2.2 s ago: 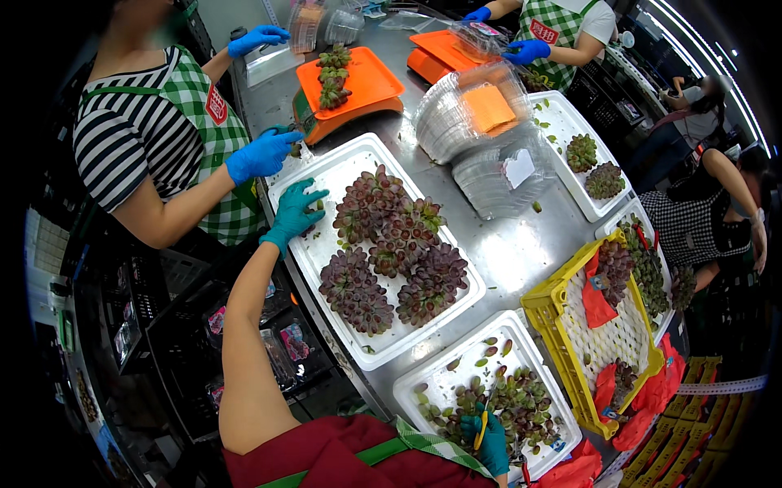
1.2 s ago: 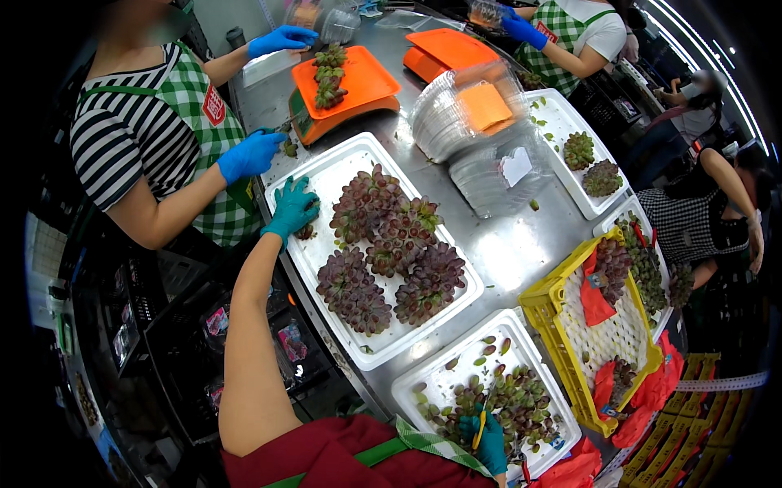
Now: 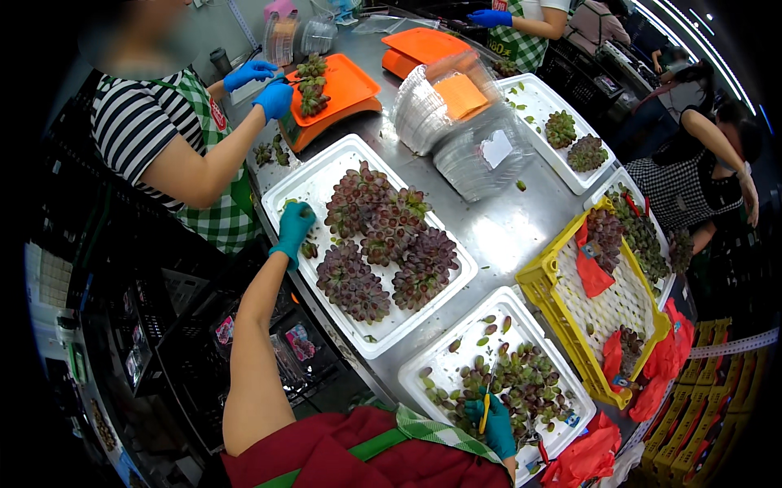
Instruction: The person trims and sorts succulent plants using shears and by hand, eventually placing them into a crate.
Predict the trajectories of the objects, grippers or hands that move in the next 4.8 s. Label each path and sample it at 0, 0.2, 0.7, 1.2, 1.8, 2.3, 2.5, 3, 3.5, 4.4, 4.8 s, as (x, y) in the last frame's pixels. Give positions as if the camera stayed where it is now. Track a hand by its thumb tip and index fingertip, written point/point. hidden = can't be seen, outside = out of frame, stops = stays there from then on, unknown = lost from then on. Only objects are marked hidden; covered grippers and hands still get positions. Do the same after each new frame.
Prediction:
yellow and teal handled scissors: (486, 405) (492, 408) (519, 419) (512, 418) (505, 416) (497, 412) (492, 415) (491, 407) (495, 427) stops
left hand: (310, 212)/(306, 209) (309, 180)/(312, 181) (469, 327)/(478, 300) (318, 254)/(319, 242) (297, 218)/(304, 207) (293, 214)/(296, 203) (300, 215)/(301, 207) (282, 186)/(283, 182) (465, 364)/(484, 354) (488, 375)/(496, 362) (499, 371)/(505, 357)
right hand: (481, 403)/(482, 390) (486, 404)/(488, 391) (512, 411)/(516, 400) unknown

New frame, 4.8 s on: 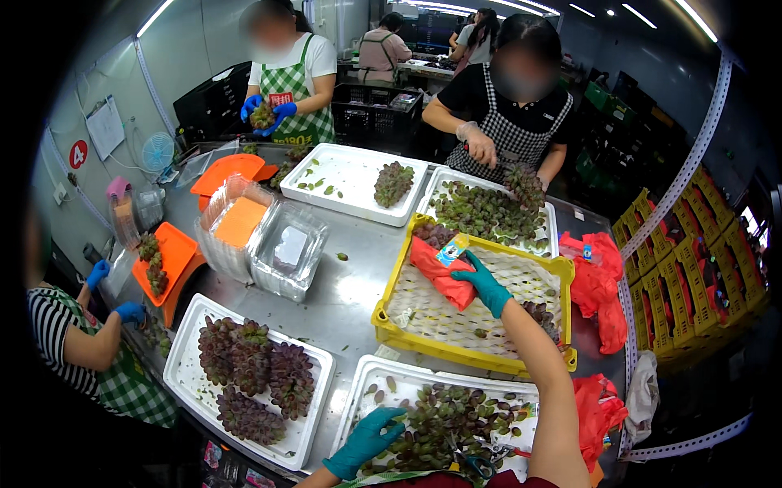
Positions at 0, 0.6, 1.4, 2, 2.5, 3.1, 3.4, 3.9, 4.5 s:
large bunch of red grapes: (435, 239) (447, 369) (432, 451) stops
single red wrapper bag: (442, 271) (449, 411) (523, 459) (578, 430) hidden hidden hidden hidden hidden
pile of crumpled red wrappers: (599, 412) (599, 412) (599, 412) (594, 422) (569, 408) (565, 411) (570, 408) (562, 436) (626, 426)
pile of crumpled red wrappers: (598, 281) (598, 281) (598, 281) (598, 281) (598, 281) (579, 280) (574, 324) (597, 405) (652, 388)
left hand: (403, 428)/(402, 413) (406, 421)/(388, 381) (493, 479)/(505, 455) (601, 408)/(591, 391) (617, 360)/(624, 339) (580, 290)/(599, 272) (578, 341)/(586, 331) (584, 421)/(582, 423) (649, 400)/(659, 382)
right hand: (454, 273)/(460, 251) (492, 420)/(473, 414) (514, 467)/(503, 444) (576, 428)/(614, 422) (567, 417)/(591, 406) (572, 423)/(586, 414) (571, 415)/(590, 405) (591, 432)/(588, 417) (632, 416)/(644, 409)

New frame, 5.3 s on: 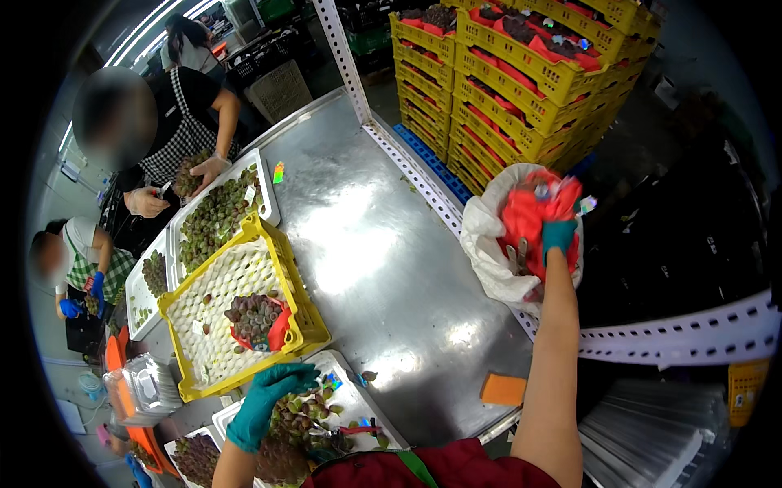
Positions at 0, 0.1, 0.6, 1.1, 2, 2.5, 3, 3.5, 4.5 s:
yellow and teal handled scissors: (323, 451) (323, 451) (323, 451) (323, 451) (323, 451) (323, 451) (323, 451) (325, 456) (305, 483)
large bunch of red grapes: (281, 462) (281, 462) (281, 462) (281, 462) (274, 453) (271, 455) (253, 459) (251, 462) (254, 467)
pile of crumpled red wrappers: (538, 226) (526, 242) (535, 241) (557, 246) (514, 325) stops
pile of crumpled red wrappers: (540, 199) (520, 224) hidden hidden hidden hidden hidden hidden hidden
left hand: (296, 377)/(310, 369) (293, 380)/(305, 372) (304, 393)/(310, 379) (235, 451)/(237, 439) (270, 473)/(270, 466) (262, 470)/(264, 457) (236, 469)/(245, 448) (240, 468)/(239, 450) (245, 473)/(241, 457)
right hand: (548, 200)/(567, 197) (526, 219)/(545, 212) (512, 236)/(526, 221) (539, 224)/(546, 209) (264, 450)/(267, 424) (262, 442)/(269, 432) (246, 448)/(248, 450) (309, 466)/(293, 439) outside/(264, 477)

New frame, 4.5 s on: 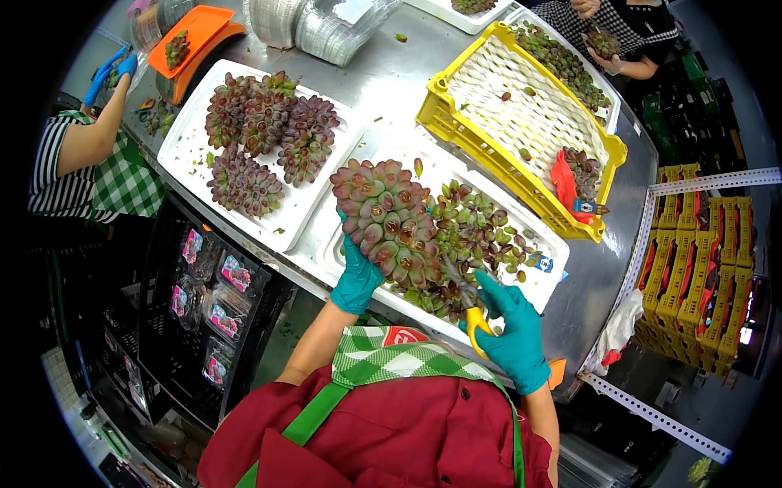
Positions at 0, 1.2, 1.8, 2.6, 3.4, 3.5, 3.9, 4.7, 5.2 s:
yellow and teal handled scissors: (472, 311) (448, 299) (452, 296) (461, 302) (446, 304) (448, 305) (456, 305) (448, 299) (450, 304)
left hand: (362, 211)/(382, 193) (349, 218)/(376, 209) (357, 211)/(382, 208) (351, 213)/(379, 203) (356, 218)/(380, 214) (357, 218)/(381, 215) (352, 215)/(372, 217) (352, 214)/(376, 208) (354, 220)/(387, 210)
right hand: (474, 323)/(484, 277) (448, 317)/(465, 268) (452, 314)/(474, 268) (459, 312)/(458, 290) (449, 319)/(461, 273) (449, 320)/(462, 275) (457, 322)/(469, 280) (451, 311)/(454, 274) (453, 321)/(458, 279)

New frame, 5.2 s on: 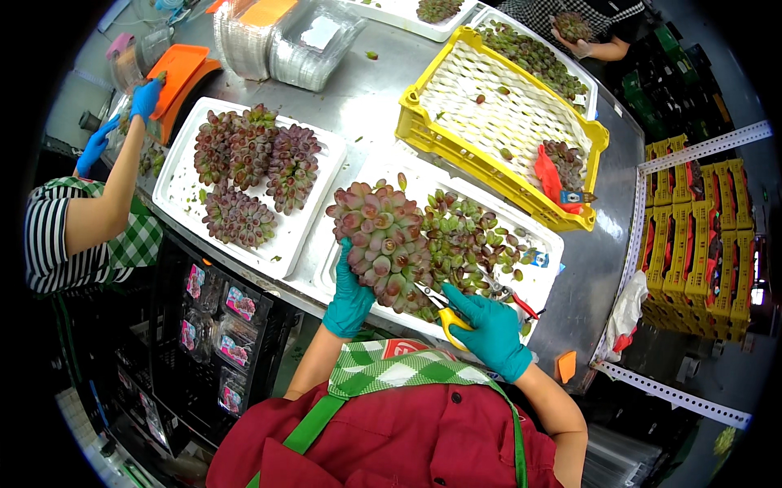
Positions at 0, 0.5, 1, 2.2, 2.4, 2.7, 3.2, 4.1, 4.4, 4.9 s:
yellow and teal handled scissors: (446, 311) (450, 309) (462, 309) (433, 313) (433, 313) (435, 311) (430, 304) (434, 325) (426, 321) (439, 322)
large bunch of red grapes: (382, 242) (384, 243) (379, 242) (364, 243) (363, 244) (362, 241) (362, 241) (351, 246) stops
left hand: (342, 242)/(373, 227) (346, 244)/(374, 230) (341, 241)/(364, 226) (332, 239)/(354, 228) (331, 242)/(351, 232) (332, 240)/(351, 227) (335, 250)/(351, 236) (329, 246)/(347, 229) (329, 246)/(346, 228) (331, 240)/(350, 222)
right hand: (450, 327)/(449, 286) (457, 322)/(453, 287) (467, 324)/(467, 285) (438, 331)/(439, 294) (439, 333)/(440, 298) (439, 327)/(443, 300) (432, 317)/(440, 295) (438, 342)/(441, 303) (434, 340)/(438, 307) (445, 338)/(446, 306)

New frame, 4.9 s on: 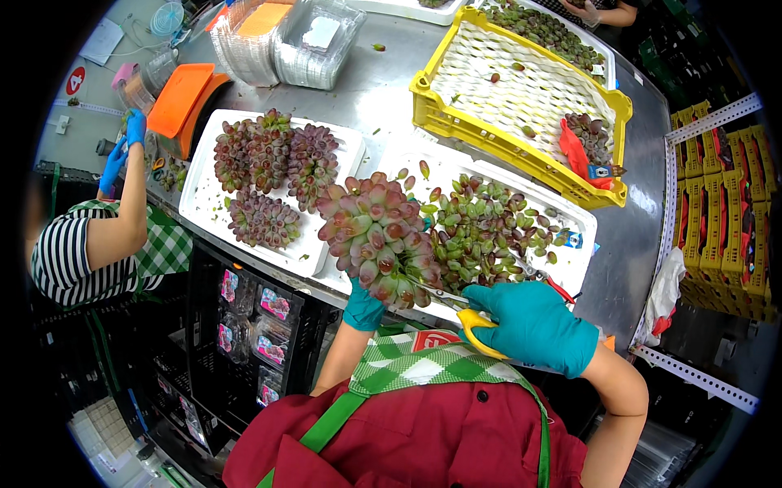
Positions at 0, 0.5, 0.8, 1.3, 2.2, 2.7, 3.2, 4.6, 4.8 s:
yellow and teal handled scissors: (466, 312) (468, 300) (472, 284) (482, 277) (471, 279) (498, 289) (476, 275) (475, 298) (451, 297)
large bunch of red grapes: (378, 237) (390, 237) (400, 229) hidden hidden hidden (384, 220) (394, 226) (398, 227)
left hand: (354, 235)/(373, 215) (363, 227)/(385, 209) (368, 216)/(391, 197) unknown
right hand: (471, 329)/(473, 295) (470, 311)/(473, 288) (477, 293)/(479, 275) (487, 288)/(489, 266) (473, 289)/(475, 274) (506, 301)/(506, 283) (479, 289)/(476, 243) (500, 299)/(458, 297) (459, 308)/(439, 305)

